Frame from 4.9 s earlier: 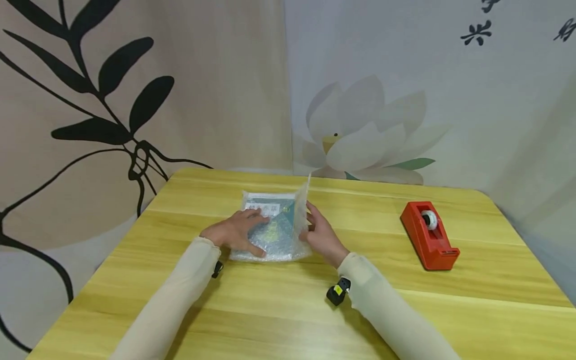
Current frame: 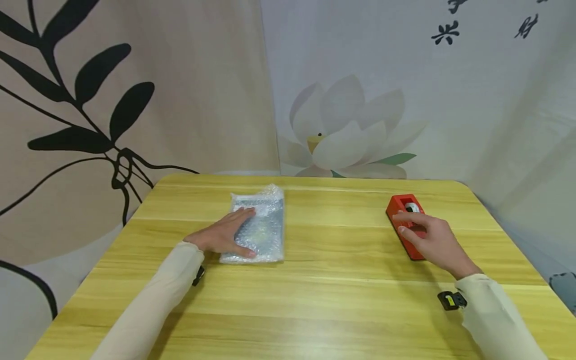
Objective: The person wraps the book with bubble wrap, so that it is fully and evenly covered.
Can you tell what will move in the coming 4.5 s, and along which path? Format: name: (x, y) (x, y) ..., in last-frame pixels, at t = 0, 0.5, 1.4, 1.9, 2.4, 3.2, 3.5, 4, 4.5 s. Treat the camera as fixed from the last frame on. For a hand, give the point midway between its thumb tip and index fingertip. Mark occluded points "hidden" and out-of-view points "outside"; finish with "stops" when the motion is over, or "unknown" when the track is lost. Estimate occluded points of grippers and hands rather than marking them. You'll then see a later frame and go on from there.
strip of clear tape: hidden hidden (423, 213) (419, 191) (435, 239) (446, 251) (440, 240) (401, 238) (363, 238)
right hand: (391, 224) (430, 234) (422, 214) (421, 180) (434, 247) (455, 257) (439, 245) (399, 244) (362, 242)

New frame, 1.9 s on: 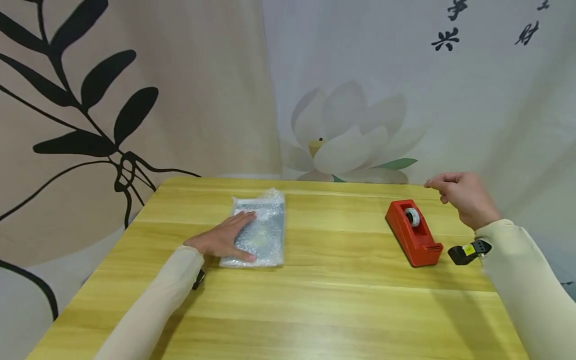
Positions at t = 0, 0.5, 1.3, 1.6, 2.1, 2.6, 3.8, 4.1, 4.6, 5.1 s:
strip of clear tape: (419, 196) (435, 245) (447, 257) (440, 245) (401, 244) (362, 242) (306, 241) (294, 242) (276, 234) (260, 229)
right hand: (421, 185) (435, 253) (456, 263) (440, 250) (399, 249) (361, 246) (308, 247) (297, 247) (278, 241) (262, 234)

